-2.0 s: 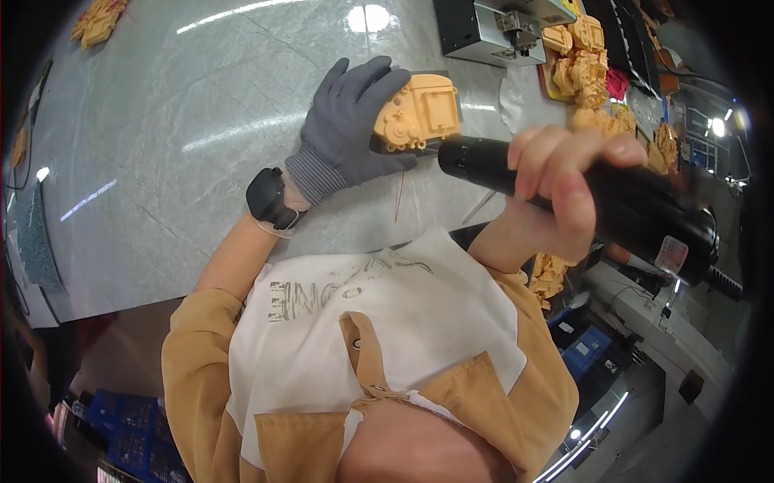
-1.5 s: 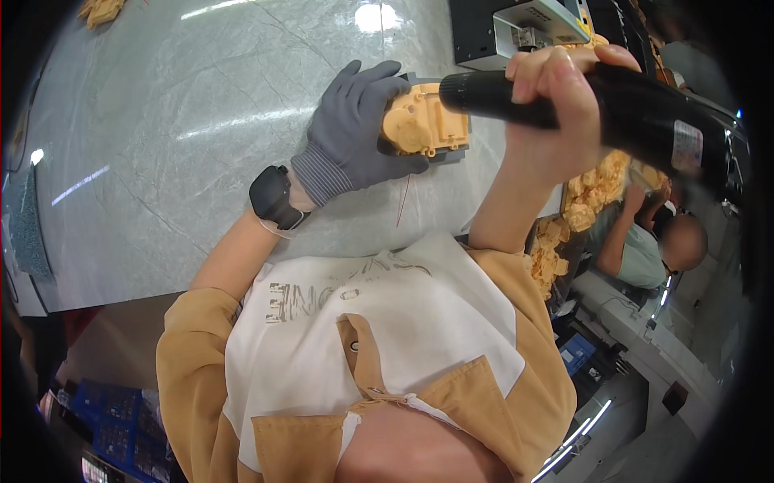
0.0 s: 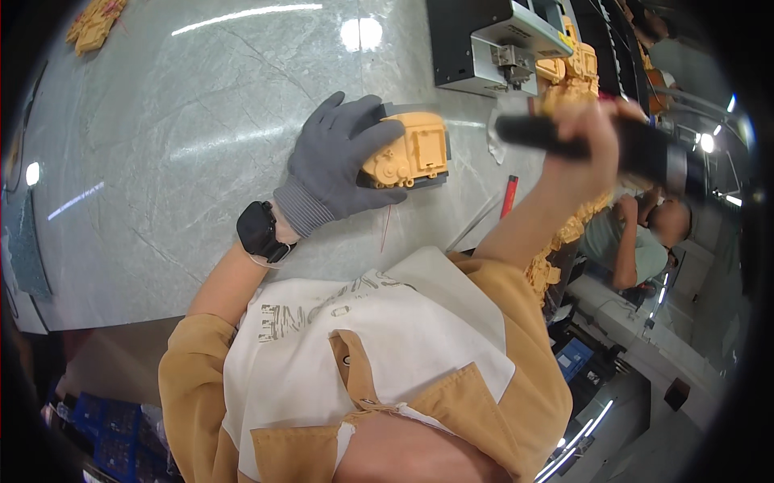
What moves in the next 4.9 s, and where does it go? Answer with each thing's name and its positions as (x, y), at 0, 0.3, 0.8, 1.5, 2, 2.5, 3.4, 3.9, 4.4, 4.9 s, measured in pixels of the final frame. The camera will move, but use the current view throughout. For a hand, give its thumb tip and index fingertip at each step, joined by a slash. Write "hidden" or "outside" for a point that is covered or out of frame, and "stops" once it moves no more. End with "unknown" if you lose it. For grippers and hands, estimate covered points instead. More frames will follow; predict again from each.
black electric screwdriver: (605, 145) (543, 241) (518, 236) (501, 189) (543, 217) (611, 106) (563, 219) stops
yellow plastic toy housing: (405, 150) (406, 150) (407, 147) (412, 144) (408, 145) (404, 147) (405, 149) (405, 148) (428, 144) (424, 143)
left hand: (391, 191)/(401, 124) (390, 191)/(401, 123) (393, 188)/(400, 124) (399, 183)/(405, 120) (398, 181)/(401, 120) (387, 187)/(397, 120) (389, 188)/(398, 122) (390, 188)/(397, 121) (433, 186)/(440, 123) (430, 176)/(432, 121)
right hand: (596, 115)/(627, 97) (525, 234)/(592, 194) (461, 215)/(518, 172) (477, 180)/(523, 122) (534, 203)/(583, 162) (594, 78)/(614, 76) (551, 204)/(591, 174) (560, 213)/(601, 185) stops

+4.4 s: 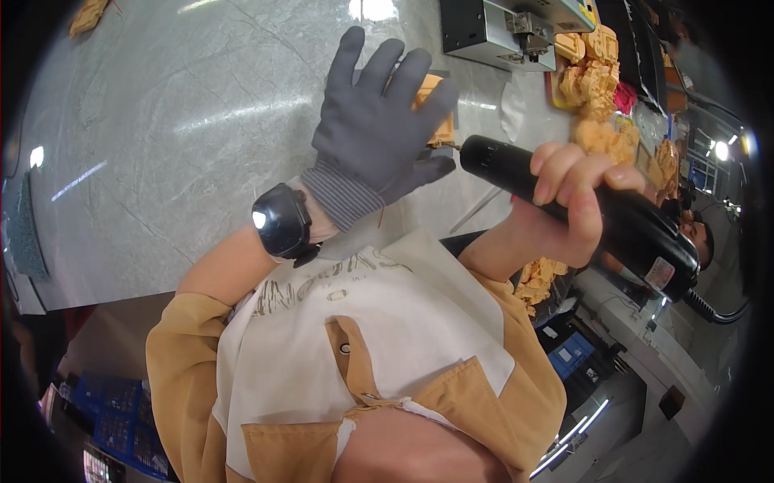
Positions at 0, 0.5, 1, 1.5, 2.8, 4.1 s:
black electric screwdriver: (587, 205) (588, 205) (590, 199) (592, 195) (592, 200) (677, 96)
left hand: (438, 159)/(446, 88) (435, 148)/(438, 86) (439, 147)/(438, 89) (439, 147)/(439, 89) (433, 148)/(438, 85) (420, 150)/(429, 84)
right hand: (584, 200)/(627, 173) (585, 202)/(630, 173) (594, 201)/(633, 165) (594, 187)/(636, 158) (586, 189)/(630, 151) (670, 49)/(683, 63)

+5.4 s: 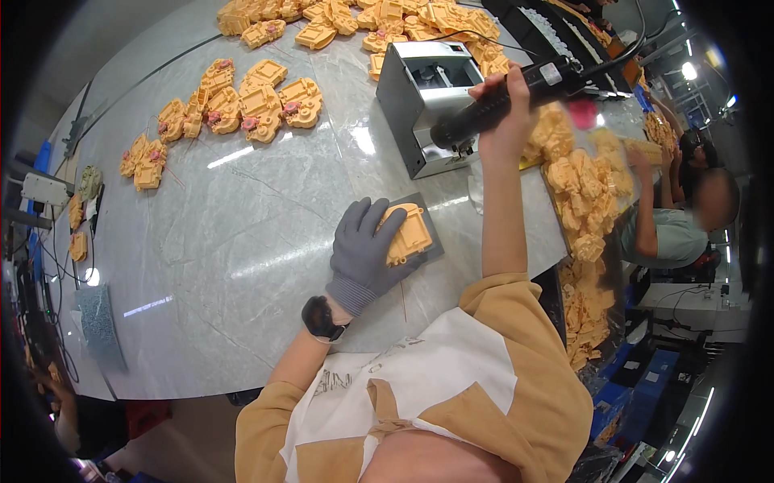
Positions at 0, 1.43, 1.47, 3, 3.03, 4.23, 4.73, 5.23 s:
black electric screwdriver: (508, 100) (471, 178) stops
left hand: (416, 256)/(402, 211) (413, 253)/(398, 210) (414, 254)/(398, 211) (438, 248)/(427, 205) (443, 243)/(434, 200) (419, 256)/(401, 213) stops
right hand: (515, 72)/(508, 70) (481, 167)/(474, 190) (489, 173)/(482, 185) unknown

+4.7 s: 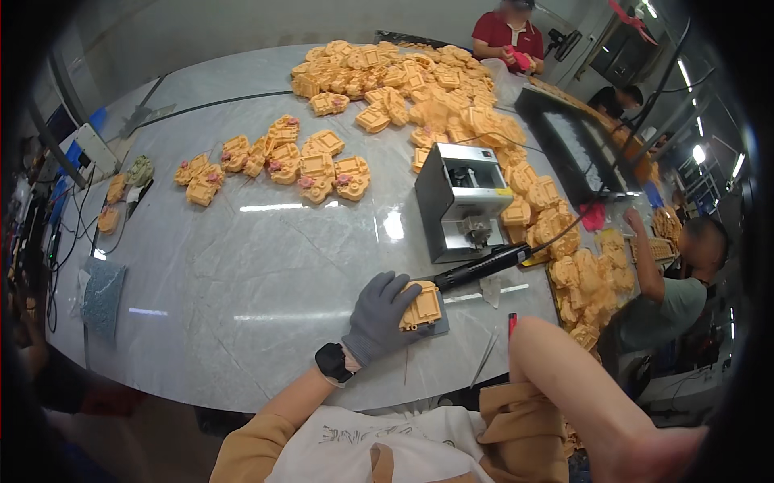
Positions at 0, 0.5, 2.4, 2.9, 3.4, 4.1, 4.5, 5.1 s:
yellow plastic toy housing: (417, 305) (418, 307) (415, 308) (415, 308) (416, 308) (418, 305) (399, 302) (411, 307)
left hand: (429, 330)/(422, 289) (430, 326)/(422, 287) (426, 327)/(419, 288) (426, 327)/(420, 287) (428, 329)/(420, 288) (413, 320)/(416, 289) (410, 317)/(399, 277) (353, 117)/(349, 107)

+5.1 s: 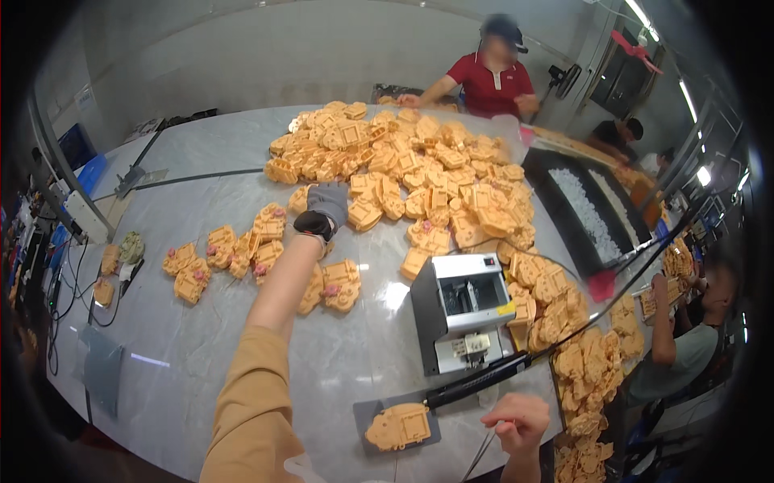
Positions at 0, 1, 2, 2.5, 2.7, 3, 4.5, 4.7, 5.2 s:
white-lined tray with yellow tape: (329, 173) (287, 217) (279, 232) (267, 228) (262, 231) (253, 235) (270, 203) (274, 202) (272, 147)
stack of yellow plastic housings: (324, 145) (283, 196) (281, 215) (276, 216) (271, 220) (260, 225) (306, 233) (328, 240) (318, 260)
left hand: (344, 204)/(340, 192) (271, 252)/(266, 253) (234, 247)/(230, 247) (222, 241)/(225, 238) (217, 244)/(224, 239) (208, 245)/(216, 237) (224, 191)/(233, 165) (232, 188)/(245, 159) (220, 170)/(234, 136)
right hand: (492, 428)/(489, 420) (487, 417)/(473, 421) (457, 417)/(446, 422) (443, 424)/(433, 425) (446, 424)/(435, 425) (440, 425)/(429, 427) (445, 427)/(434, 431) (444, 427)/(434, 432) (469, 426)/(456, 429)

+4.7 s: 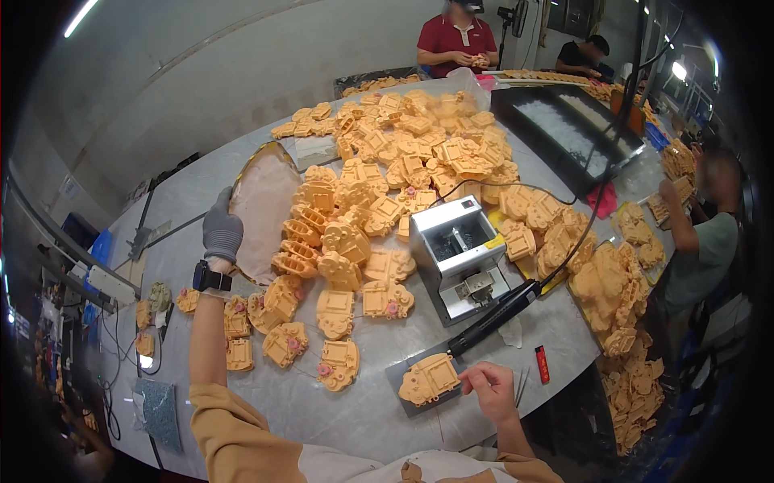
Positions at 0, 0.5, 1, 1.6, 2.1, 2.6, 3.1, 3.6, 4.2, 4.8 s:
black electric screwdriver: (493, 318) (493, 318) (493, 318) (493, 318) (493, 318) (493, 318) (547, 349) (510, 344) (522, 346) (533, 356)
yellow plastic toy housing: (429, 379) (429, 379) (429, 379) (429, 379) (429, 379) (429, 379) (440, 373) outside hidden hidden
yellow plastic toy housing with pink gear: (337, 365) (337, 365) (337, 365) (337, 365) (337, 365) (333, 366) (330, 368) (330, 368) (330, 368) (450, 376)
white-lined tray with yellow tape: (266, 214) (247, 169) (380, 289) (660, 245) (565, 141) hidden hidden hidden hidden hidden
stack of yellow plastic housings: (324, 232) (321, 252) stops
left hand: (227, 214)/(231, 187) (211, 202)/(214, 171) (286, 355)/(286, 320) (329, 398)/(287, 356) (352, 389)/(310, 363) (340, 380)/(321, 358) (449, 404)/(449, 358) outside (265, 443)/(232, 428) (433, 381)/(431, 348)
right hand: (470, 372)/(462, 379) (494, 365)/(483, 371) (479, 387)/(471, 365) (679, 297)/(671, 298) (598, 157)/(593, 160) (520, 326)/(524, 315) (538, 335)/(560, 317) (508, 345)/(522, 317) (503, 336)/(526, 309) (516, 346)/(542, 324)

